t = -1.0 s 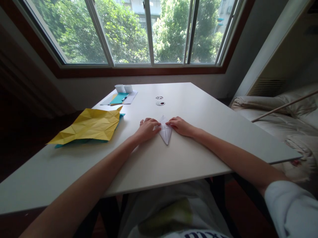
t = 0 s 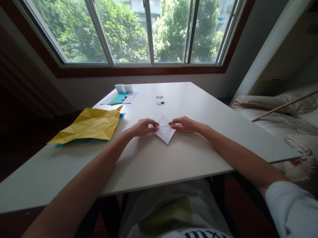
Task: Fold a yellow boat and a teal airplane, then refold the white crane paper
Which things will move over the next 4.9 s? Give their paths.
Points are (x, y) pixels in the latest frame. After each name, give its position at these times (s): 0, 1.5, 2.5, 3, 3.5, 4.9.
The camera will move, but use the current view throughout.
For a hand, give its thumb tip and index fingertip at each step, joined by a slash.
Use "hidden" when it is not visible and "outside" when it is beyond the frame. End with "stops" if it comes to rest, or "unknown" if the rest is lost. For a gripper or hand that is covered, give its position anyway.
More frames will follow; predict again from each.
left hand: (159, 128)/(157, 130) (155, 136)/(160, 127) (156, 135)/(160, 127) (157, 126)/(158, 129) (158, 129)/(159, 128) (158, 124)/(156, 127)
right hand: (173, 129)/(172, 129) (174, 138)/(170, 131) (172, 134)/(166, 133) (171, 125)/(172, 128) (171, 129)/(168, 126) (176, 119)/(174, 120)

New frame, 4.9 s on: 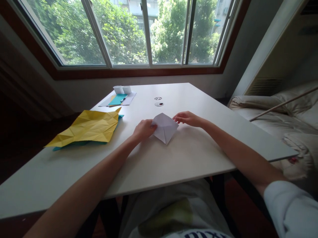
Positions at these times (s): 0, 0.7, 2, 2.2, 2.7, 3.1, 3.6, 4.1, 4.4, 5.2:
left hand: (157, 126)/(155, 128) (157, 125)/(154, 129) (156, 126)/(154, 128) (156, 126)/(155, 129) (156, 126)/(154, 129) (156, 125)/(154, 129) (157, 126)/(155, 129) (148, 121)/(149, 121) (152, 127)/(152, 125) (160, 126)/(158, 125)
right hand: (175, 120)/(173, 121) (178, 125)/(175, 126) (171, 126)/(171, 122) (170, 127)/(169, 122) (169, 126)/(170, 126) (167, 130)/(170, 126) (168, 125)/(168, 125) stops

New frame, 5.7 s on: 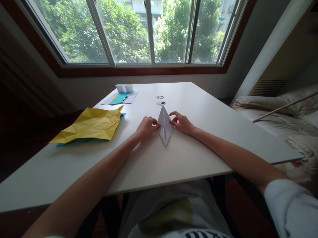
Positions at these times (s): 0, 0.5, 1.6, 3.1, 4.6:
left hand: (160, 125)/(157, 127) (160, 126)/(159, 118) (166, 136)/(164, 123) (174, 144)/(173, 131) (161, 129)/(164, 126)
right hand: (170, 122)/(169, 117) (170, 124)/(168, 124) (168, 135)/(165, 125) (171, 129)/(165, 123) (171, 130)/(166, 124)

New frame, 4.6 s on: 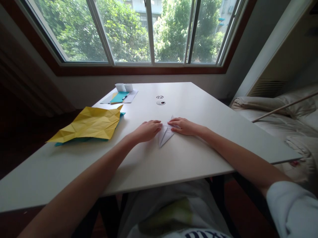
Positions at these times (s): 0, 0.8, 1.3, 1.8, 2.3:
left hand: (162, 128)/(164, 126) (164, 130)/(163, 126) (160, 130)/(165, 129) (162, 132)/(166, 132) (164, 136)/(167, 132)
right hand: (171, 129)/(167, 124) (174, 128)/(171, 127) (173, 135)/(168, 130) (171, 137)/(168, 132) (172, 135)/(169, 134)

